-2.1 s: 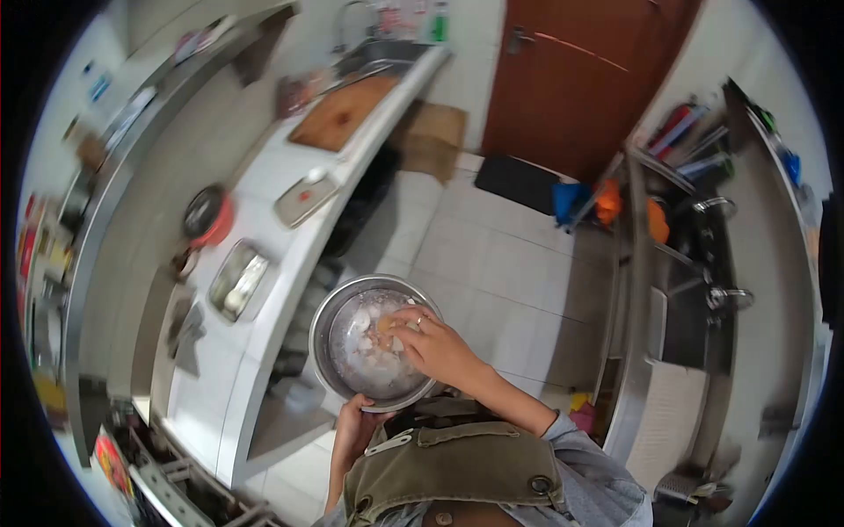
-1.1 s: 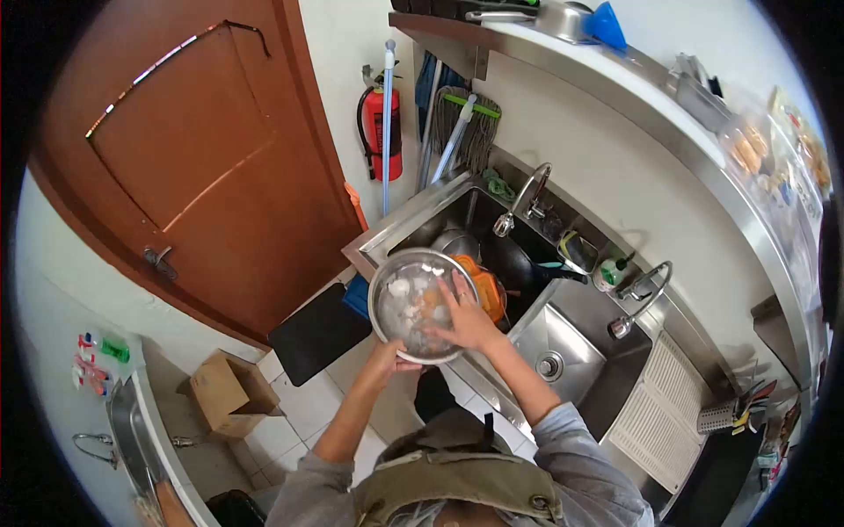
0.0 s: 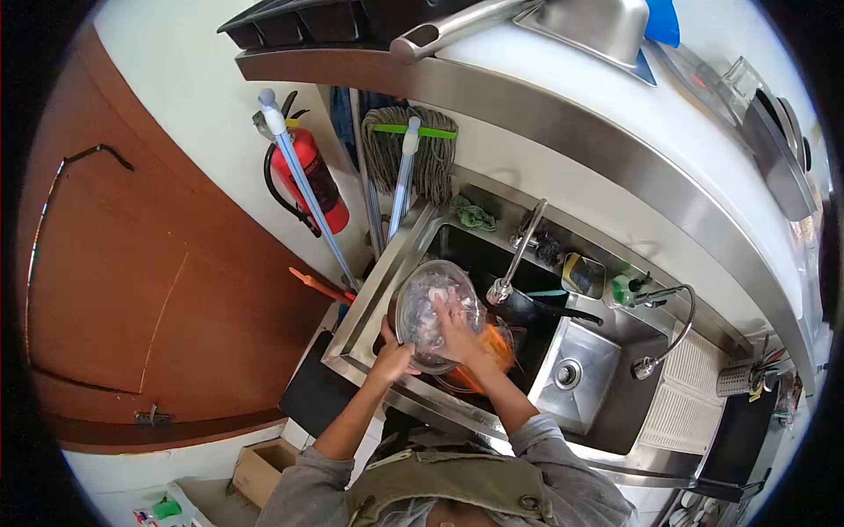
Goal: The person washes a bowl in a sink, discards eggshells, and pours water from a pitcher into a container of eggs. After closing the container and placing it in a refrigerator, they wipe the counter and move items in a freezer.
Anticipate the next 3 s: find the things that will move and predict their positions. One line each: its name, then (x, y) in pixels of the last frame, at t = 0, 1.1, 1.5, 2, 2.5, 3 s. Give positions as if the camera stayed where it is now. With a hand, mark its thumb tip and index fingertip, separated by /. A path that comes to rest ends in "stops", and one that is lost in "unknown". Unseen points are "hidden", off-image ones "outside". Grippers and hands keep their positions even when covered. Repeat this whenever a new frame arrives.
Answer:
round steel bowl: (437, 314) (435, 300) (439, 284) (446, 275) stops
left hand: (411, 345)/(381, 316) (420, 334)/(385, 296) (421, 334)/(392, 286) (425, 329)/(397, 275) (424, 328)/(398, 273) (430, 327)/(405, 273)
right hand: (428, 349)/(438, 297) (416, 320)/(431, 282) (411, 307)/(428, 272) (403, 287)/(410, 265) stops

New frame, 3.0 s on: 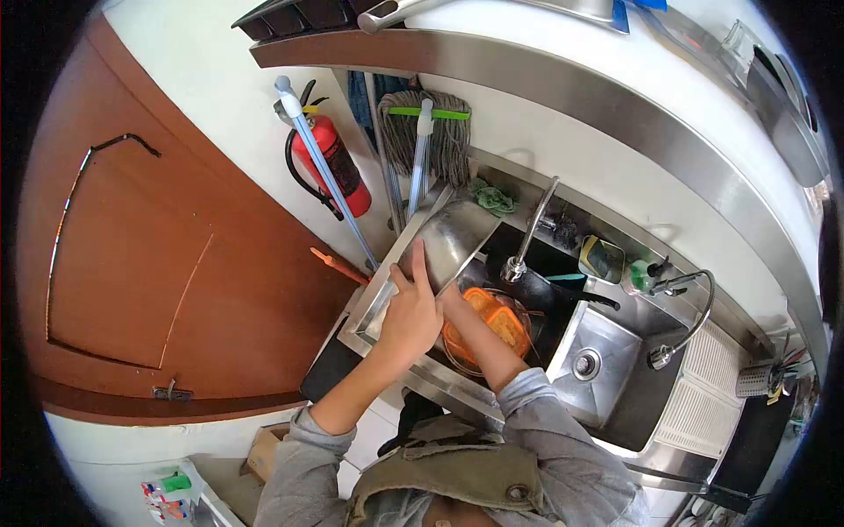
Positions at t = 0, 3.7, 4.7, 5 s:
round steel bowl: (450, 245) outside (450, 304) (454, 296)
left hand: (435, 296)/(410, 242) outside (435, 318)/(411, 307) (431, 314)/(415, 307)
right hand: (416, 260)/(418, 241) (475, 348)/(476, 333) (516, 336)/(512, 330) (512, 324)/(512, 325)

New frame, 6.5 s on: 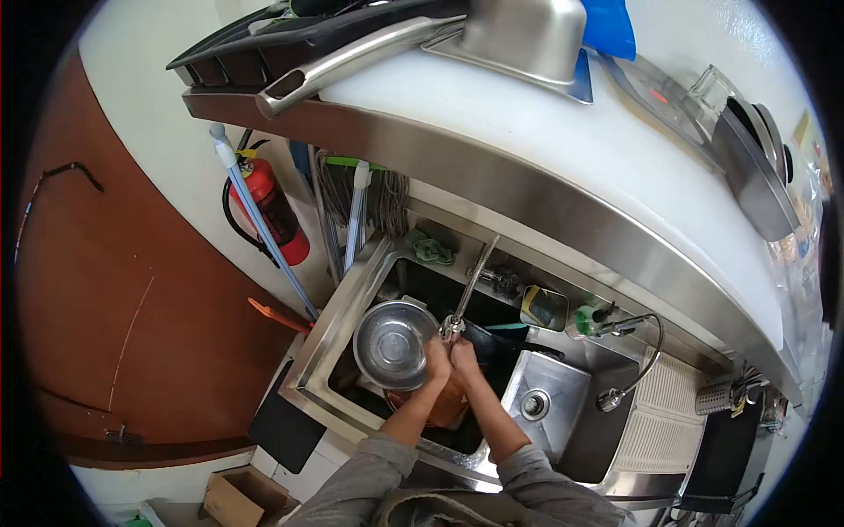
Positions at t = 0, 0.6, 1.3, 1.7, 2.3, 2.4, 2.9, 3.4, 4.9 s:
left hand: (452, 333)/(447, 342) (441, 374)/(435, 363) (431, 389)/(429, 376) (378, 461)/(356, 451) outside outside unknown
right hand: (452, 334)/(441, 338) (469, 341)/(470, 343) (466, 398)/(472, 397) (436, 431)/(435, 418) outside outside unknown

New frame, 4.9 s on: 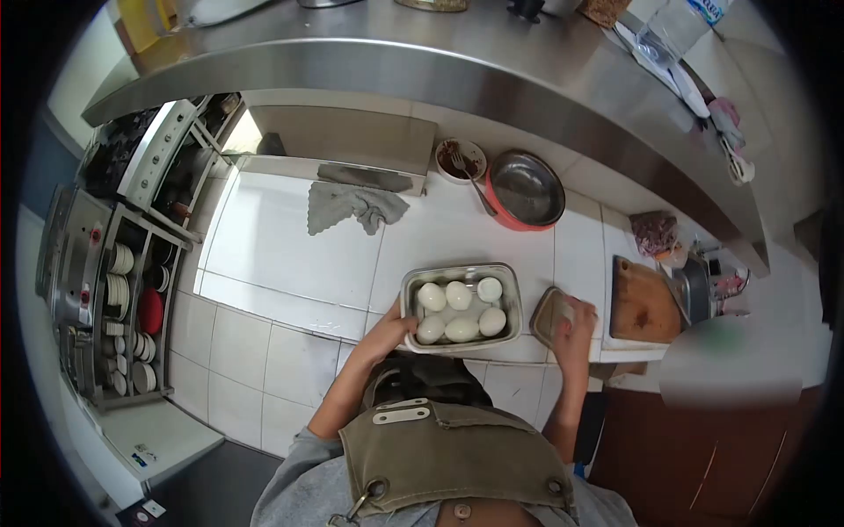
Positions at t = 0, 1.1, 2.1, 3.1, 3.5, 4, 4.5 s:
rectangular steel container of eggs: (460, 307) (166, 375) (97, 195) (130, 104) (137, 102) (136, 111) (137, 96)
clear lid with orange valve: (557, 319) (239, 316) hidden (142, 95) (144, 96) hidden hidden
peeled boiled egg: (489, 289) (163, 353) (101, 183) (130, 102) (134, 102) (133, 111) (134, 95)
clear plastic pitcher: hidden (133, 81) (133, 81) (144, 64) (143, 67) (136, 38) (131, 58)
left hand: (414, 329)/(416, 294) (149, 404)/(156, 389) (82, 207)/(92, 202) (116, 114)/(121, 114) (127, 105)/(130, 111) (130, 120)/(132, 122) (131, 106)/(130, 112)
right hand: (562, 320)/(566, 303) (244, 329)/(243, 324) (112, 180)/(119, 177) (154, 56)/(156, 56) (148, 56)/(152, 60) (149, 19)/(152, 22) (133, 53)/(138, 47)

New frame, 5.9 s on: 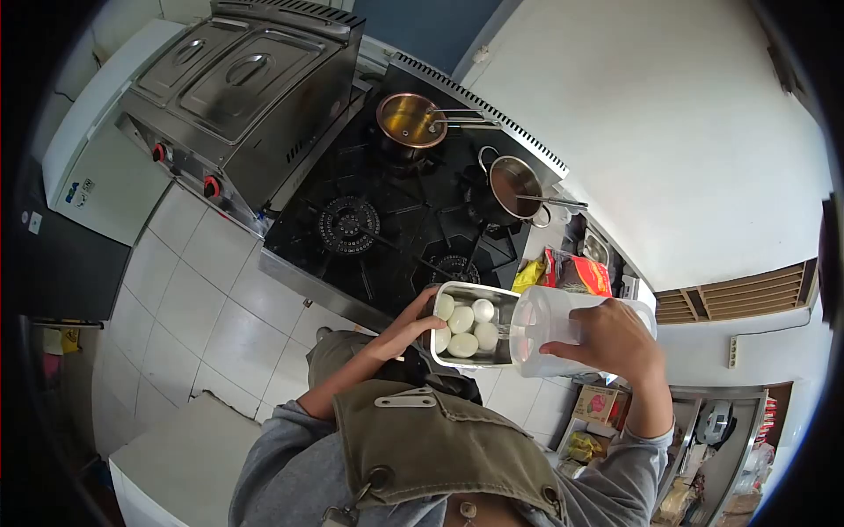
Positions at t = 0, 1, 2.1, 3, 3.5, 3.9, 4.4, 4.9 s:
rectangular steel container of eggs: hidden (475, 327) (477, 323) (480, 323) (497, 311) (534, 293) (523, 281) (483, 290)
peeled boiled egg: hidden (481, 311) (484, 307) (488, 306) (508, 293) (547, 279) (540, 262) (503, 261)
clear plastic pitcher: (575, 333) (570, 331) (577, 330) (583, 335) (605, 331) (635, 312) (631, 232) (593, 224)
right hand: (547, 350)/(585, 339) (542, 351)/(578, 339) (551, 352)/(587, 337) (558, 355)/(593, 342) (608, 349)/(618, 342) (638, 330)/(632, 336) (647, 257)/(639, 261) (602, 233)/(595, 230)

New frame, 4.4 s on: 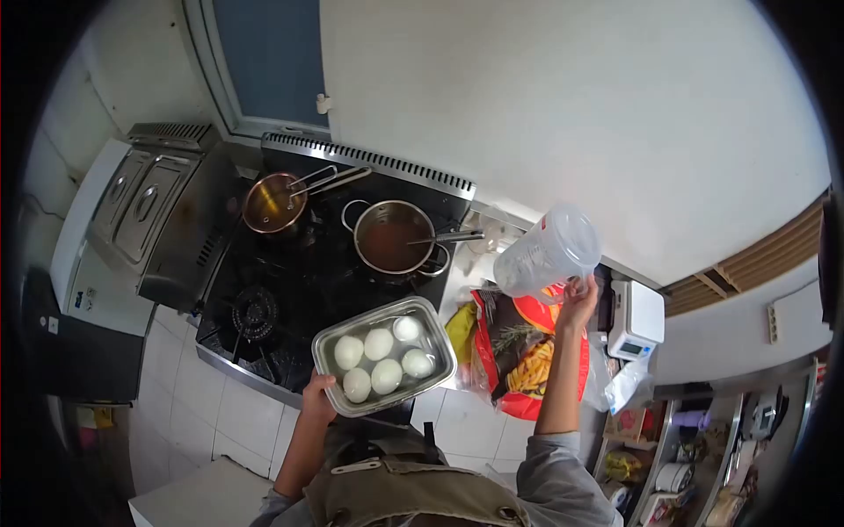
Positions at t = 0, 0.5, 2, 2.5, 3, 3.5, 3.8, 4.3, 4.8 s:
rectangular steel container of eggs: (384, 356) (326, 374) (100, 432) hidden hidden hidden hidden hidden hidden
peeled boiled egg: (407, 328) (347, 340) (92, 412) hidden hidden hidden hidden hidden hidden
clear plastic pitcher: (547, 253) (523, 245) hidden hidden hidden hidden hidden hidden hidden
left hand: (329, 380)/(342, 354) (281, 410)/(290, 382) (102, 460)/(105, 447) unknown
right hand: (594, 275)/(582, 284) (543, 251)/(533, 250) (48, 363)/(52, 355) unknown

